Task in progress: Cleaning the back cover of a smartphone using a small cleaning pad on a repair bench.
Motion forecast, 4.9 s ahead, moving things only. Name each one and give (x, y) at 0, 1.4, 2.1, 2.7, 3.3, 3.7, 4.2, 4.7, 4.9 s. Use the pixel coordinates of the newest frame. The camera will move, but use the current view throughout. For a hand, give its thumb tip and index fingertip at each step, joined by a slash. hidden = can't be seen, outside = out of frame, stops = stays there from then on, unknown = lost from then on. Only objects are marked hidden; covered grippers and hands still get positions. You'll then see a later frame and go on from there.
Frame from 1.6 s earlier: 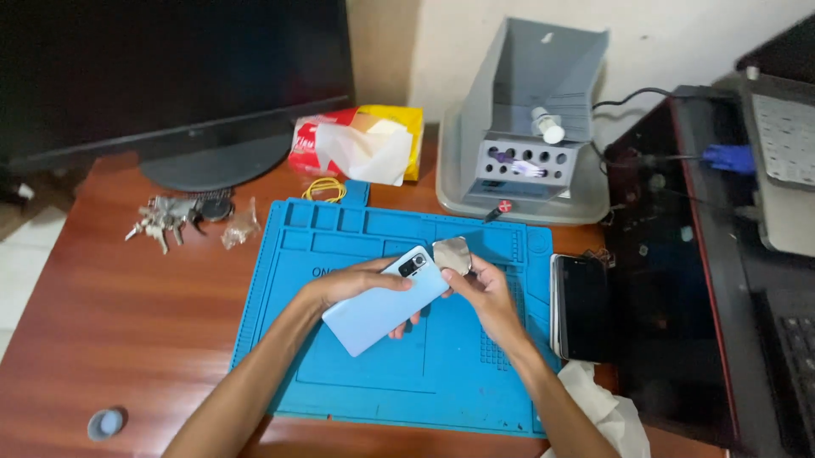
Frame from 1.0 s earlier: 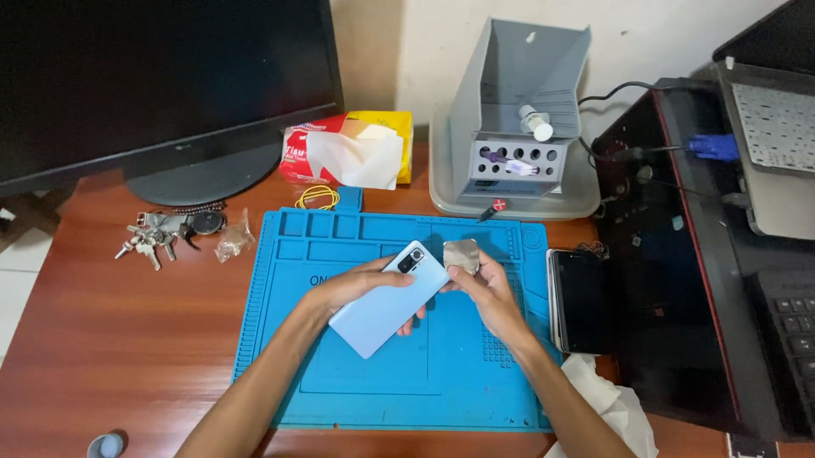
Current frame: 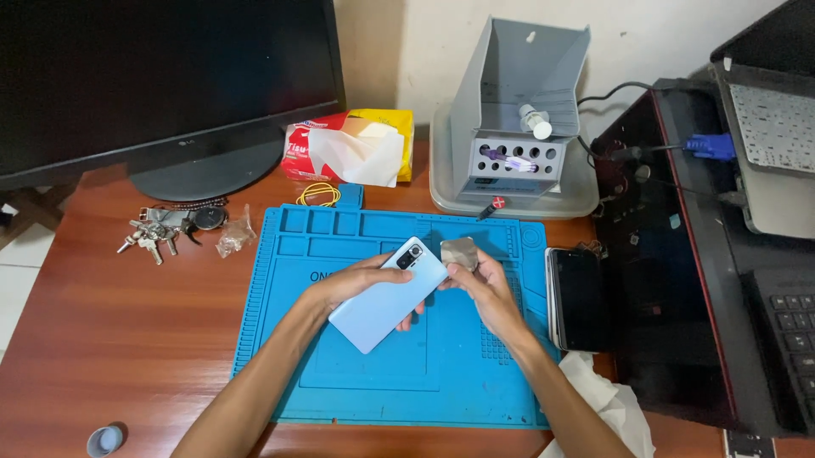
light blue smartphone: (387, 295) (401, 289) (406, 287) (408, 285) (408, 281) stops
left hand: (410, 277)/(429, 270) (449, 265)/(434, 246) (445, 259)/(428, 243) (425, 261)/(432, 243) (421, 254)/(426, 241) stops

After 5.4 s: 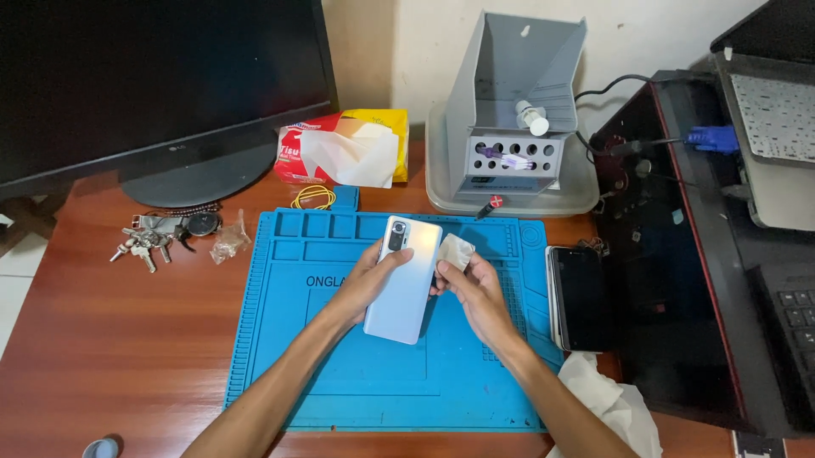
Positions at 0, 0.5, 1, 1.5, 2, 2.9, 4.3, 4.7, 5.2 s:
left hand: (416, 249)/(423, 245) (414, 246)/(421, 245) (412, 246)/(419, 245) (410, 245)/(417, 246) (412, 243)/(417, 246) (413, 242)/(412, 242) stops
right hand: (439, 262)/(439, 262) (437, 263)/(438, 262) (437, 265)/(437, 263) (434, 267)/(435, 265) (433, 268)/(435, 267) (433, 268)/(435, 268) (428, 273)/(428, 272) stops

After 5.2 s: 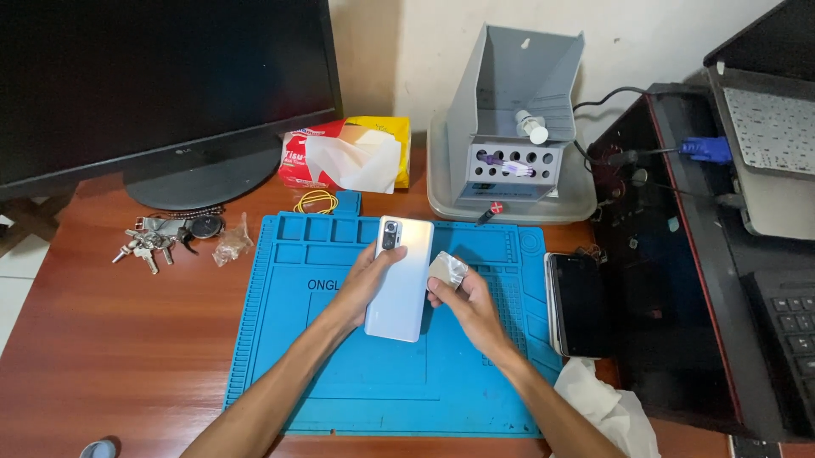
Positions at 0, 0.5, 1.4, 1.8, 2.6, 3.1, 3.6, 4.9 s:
left hand: (409, 245)/(411, 243) (411, 242)/(406, 238) (405, 243)/(407, 235) (406, 240)/(402, 233) (404, 239)/(400, 231) (406, 237)/(395, 230) stops
right hand: (429, 281)/(429, 281) (428, 281)/(428, 283) (425, 286)/(423, 291) (424, 285)/(422, 292) (422, 286)/(423, 294) (423, 287)/(424, 296) (422, 290)/(423, 300) (417, 294)/(420, 304)

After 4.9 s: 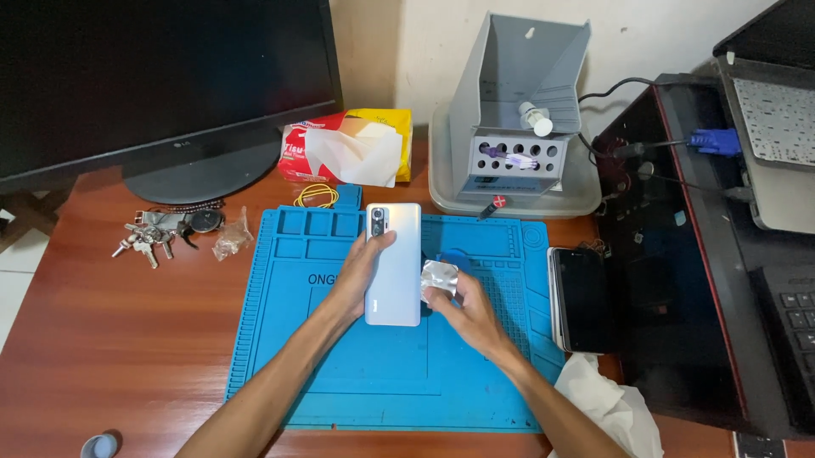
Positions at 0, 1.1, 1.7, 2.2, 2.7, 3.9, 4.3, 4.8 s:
light blue smartphone: (393, 265) (392, 264) (391, 262) (387, 257) (383, 257) (379, 254) stops
right hand: (418, 289)/(421, 300) (416, 292)/(426, 308) (419, 289)/(420, 300) (420, 284)/(422, 297) (420, 282)/(423, 295) (421, 289)/(430, 308) (418, 286)/(435, 311) (417, 290)/(431, 315)

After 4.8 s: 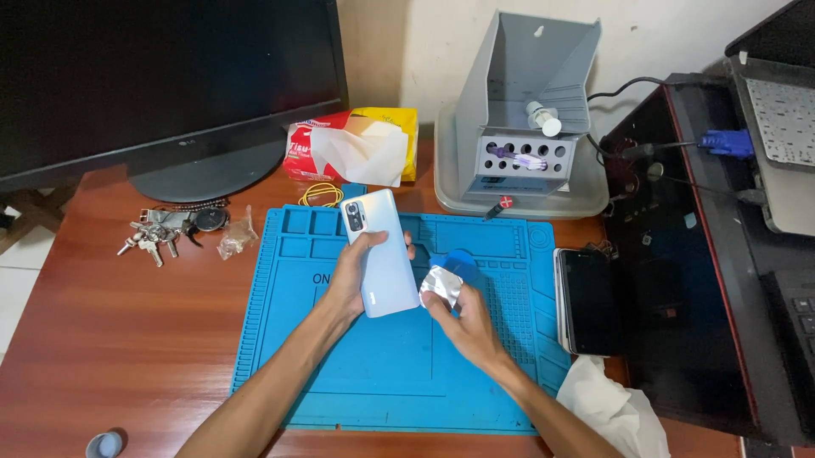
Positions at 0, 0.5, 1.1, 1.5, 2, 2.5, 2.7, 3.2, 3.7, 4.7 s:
light blue smartphone: (381, 253) (380, 251) (380, 252) (379, 252) (379, 252) (378, 252) (378, 251) (378, 250) (376, 249) (400, 237)
small silvery square pad: (441, 286) (440, 286) (440, 287) (439, 286) (439, 287) (435, 291) (434, 291) (431, 295) (428, 301) (478, 256)
right hand: (422, 291)/(436, 316) (422, 290)/(434, 317) (419, 290)/(434, 318) (418, 291)/(434, 318) (419, 294)/(436, 322) (415, 296)/(434, 325) (412, 297)/(433, 326) (409, 301)/(435, 328) (409, 309)/(437, 333) (455, 258)/(459, 248)

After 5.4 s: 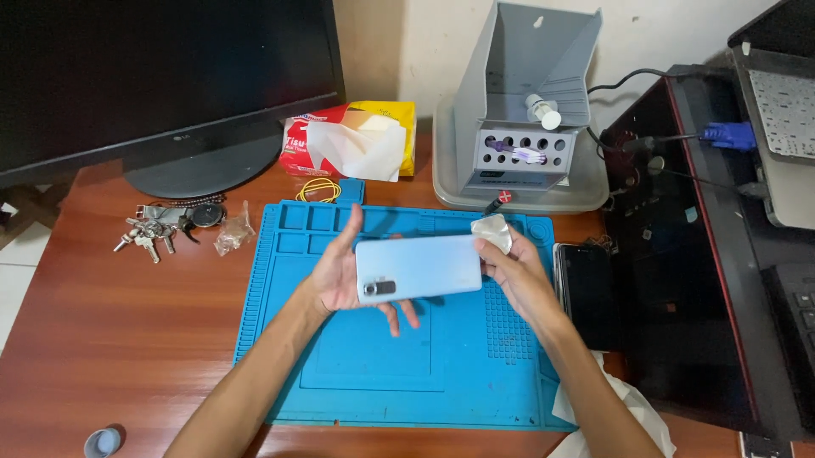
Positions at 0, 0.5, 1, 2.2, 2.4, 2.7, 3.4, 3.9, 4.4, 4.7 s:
light blue smartphone: (419, 267) (403, 311) (393, 303) (392, 301) stops
small silvery square pad: (492, 233) (461, 247) (459, 245) (461, 252) stops
left hand: (349, 205)/(426, 255) (427, 253)/(444, 322) (418, 246)/(431, 316) (416, 245)/(429, 313) (415, 244)/(428, 312) (415, 243)/(428, 312) (410, 241)/(428, 305) stops
right hand: (477, 242)/(476, 222) (452, 258)/(447, 246) (448, 261)/(449, 236) (448, 265)/(447, 250) stops

